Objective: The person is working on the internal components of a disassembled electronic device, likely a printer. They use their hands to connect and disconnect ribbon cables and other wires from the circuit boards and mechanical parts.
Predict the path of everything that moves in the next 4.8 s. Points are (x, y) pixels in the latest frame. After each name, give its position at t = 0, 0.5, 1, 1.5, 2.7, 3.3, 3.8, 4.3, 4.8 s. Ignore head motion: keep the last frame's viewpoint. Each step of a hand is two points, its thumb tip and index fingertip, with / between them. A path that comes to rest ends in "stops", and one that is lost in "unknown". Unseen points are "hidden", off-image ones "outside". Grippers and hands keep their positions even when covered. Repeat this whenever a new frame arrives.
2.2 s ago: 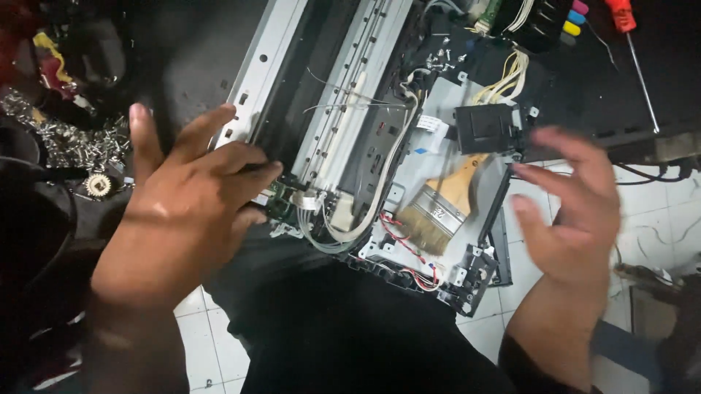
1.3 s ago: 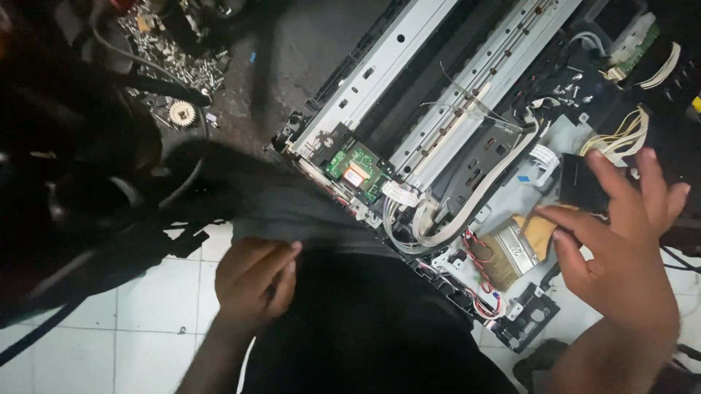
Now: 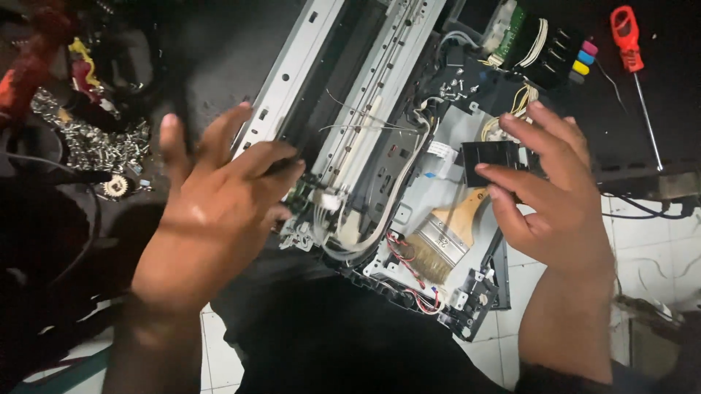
black plastic cover: (489, 162) (489, 162) (489, 162) (489, 162) (489, 162) (489, 162) (489, 163) (503, 122) (469, 106)
metal tweezers: (367, 117) (383, 119) (516, 47) (498, 76) (503, 86) stops
left hand: (260, 183)/(285, 131) (263, 264)/(267, 250) (253, 302)/(239, 274) (255, 296)/(246, 263) stops
right hand: (496, 181)/(482, 173) (375, 137)/(379, 116) (514, 79)/(510, 65) (496, 97)/(497, 83) (509, 215)/(485, 214) (492, 222)/(477, 225) (475, 193)/(484, 145) (492, 147)/(506, 106) (496, 210)/(475, 200)

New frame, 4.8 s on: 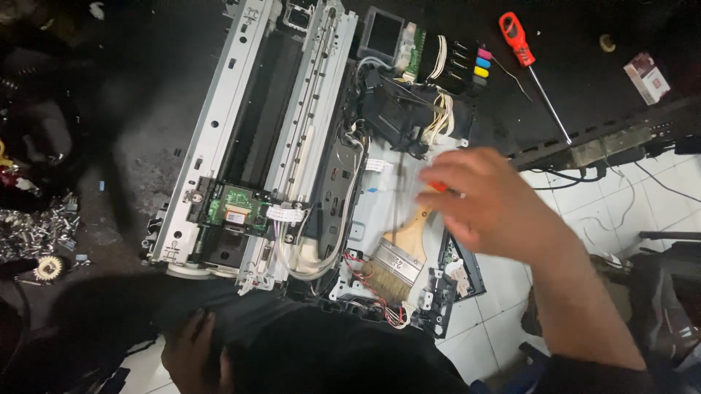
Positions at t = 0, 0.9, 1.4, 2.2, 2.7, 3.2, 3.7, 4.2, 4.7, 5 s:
wooden-handled paintbrush: (404, 247) (560, 245) (442, 203) (390, 193) (369, 201) (366, 165) stops
left hand: (229, 347)/(213, 314) (227, 345)/(214, 316) (225, 348)/(214, 317) (214, 320)/(212, 313) (193, 233)/(204, 219) (206, 221)/(215, 214) (211, 227)/(212, 213) (189, 218)/(206, 215) (180, 216)/(204, 220) (206, 220)/(211, 214)
right hand: (439, 206)/(417, 201) (540, 187)/(556, 194) (462, 224)/(447, 200) (408, 227)/(416, 199) (361, 238)/(361, 215) (259, 220)/(251, 217) (253, 222)/(250, 225) (251, 220)/(261, 230) stops

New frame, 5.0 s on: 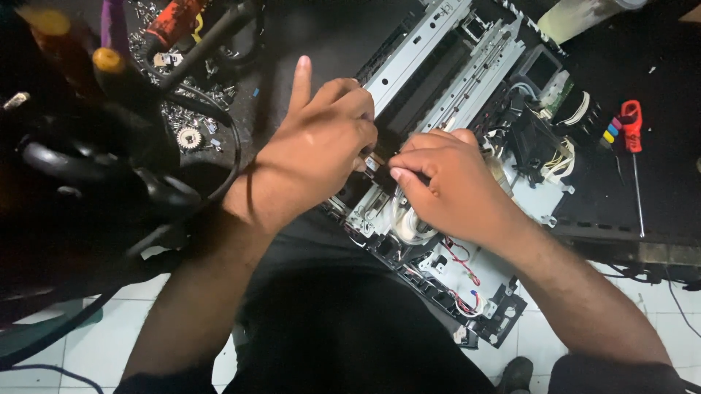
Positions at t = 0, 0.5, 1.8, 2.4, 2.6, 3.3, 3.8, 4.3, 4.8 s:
small green circuit board with white ribbon cable: (379, 162) (379, 162) (379, 162) (379, 162) (382, 159) (385, 156) (381, 155) (392, 148) (548, 135)
left hand: (355, 154)/(361, 151) (356, 150)/(359, 154) (312, 307)/(321, 295) (279, 288)/(282, 274) (282, 285)/(282, 270) (281, 283)/(282, 269) (281, 281)/(283, 269) (282, 285)/(283, 269) (271, 282)/(278, 267)
right hand: (399, 172)/(396, 184) (398, 171)/(393, 182) (440, 195)/(434, 164) (411, 189)/(414, 167) (410, 186)/(413, 165) (421, 181)/(418, 166) (401, 193)/(394, 165) (414, 179)/(408, 164) (551, 144)/(549, 140)

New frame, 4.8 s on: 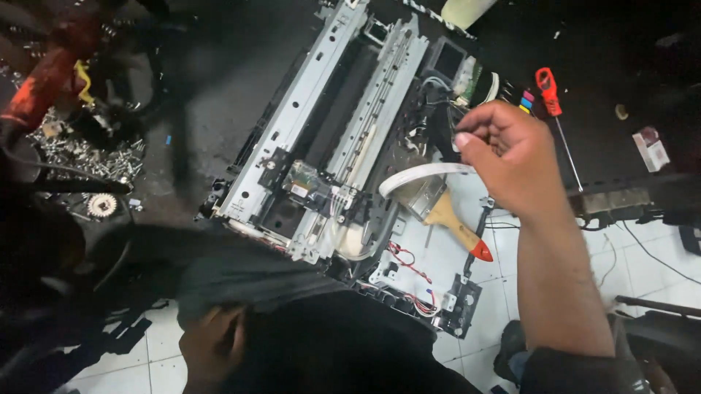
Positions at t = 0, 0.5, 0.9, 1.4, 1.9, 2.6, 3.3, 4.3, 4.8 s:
wooden-handled paintbrush: (435, 205) (435, 205) (435, 205) (435, 205) (435, 205) (435, 205) (445, 203) (464, 212) (458, 211)
small green circuit board with white ribbon cable: (460, 126) (403, 55) (353, 84) (361, 77) (361, 77) (361, 77) (361, 77) (368, 75) (486, 58)
left hand: (241, 324)/(245, 307) (240, 321)/(241, 310) (239, 319)/(242, 311) (243, 320)/(243, 308) (246, 318)/(247, 308) (309, 198)/(334, 162) (292, 175)/(325, 156) (359, 94)/(342, 105) (454, 75)/(406, 73)
right hand: (462, 136)/(459, 132) (394, 70)/(396, 73) (344, 95)/(355, 91) (368, 105)/(373, 99) (378, 194)/(361, 181) (480, 228)/(485, 206) (462, 234)/(462, 208) (489, 237)/(497, 225) (481, 241)/(492, 224)

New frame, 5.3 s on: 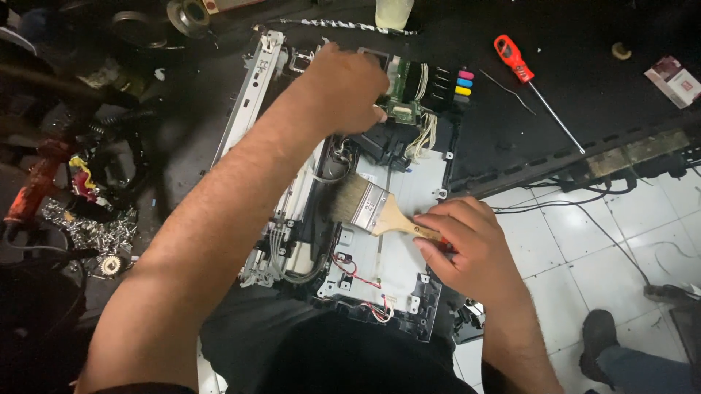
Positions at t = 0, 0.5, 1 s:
wooden-handled paintbrush: (383, 212) (389, 200) (352, 165)
left hand: (381, 119)/(369, 98) (334, 146)/(340, 105) (243, 331)/(246, 309)
right hand: (416, 241)/(418, 220) (424, 220)/(423, 197) (391, 182)/(390, 170)

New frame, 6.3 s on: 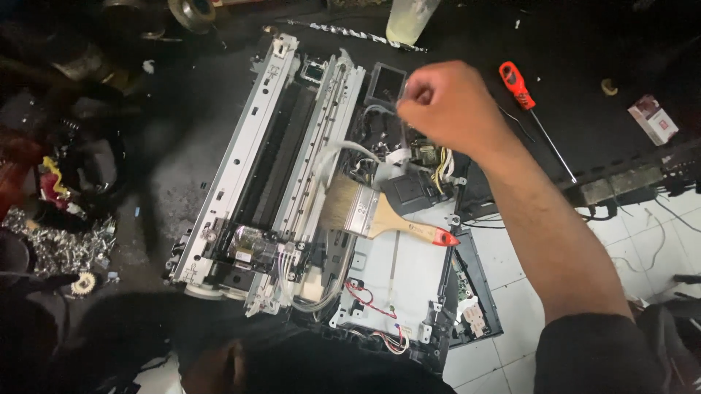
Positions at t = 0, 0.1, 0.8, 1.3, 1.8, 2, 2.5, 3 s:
metal tweezers: (405, 123) (405, 103) (463, 229) (380, 274) (327, 258) (324, 251) (312, 249) (302, 249)
left hand: (240, 351)/(240, 346) (239, 344)/(240, 349) (226, 320)/(241, 306) (214, 254)/(267, 228) (219, 242)/(262, 226) (240, 248)/(264, 228) (272, 273)/(269, 232) (276, 272)/(271, 245)
right hand: (405, 105)/(405, 116) (413, 90)/(405, 94) (460, 225)/(446, 225) (371, 279)/(351, 256) (320, 270)/(306, 249) (320, 264)/(305, 234) (305, 262)/(301, 225) (313, 266)/(302, 233)

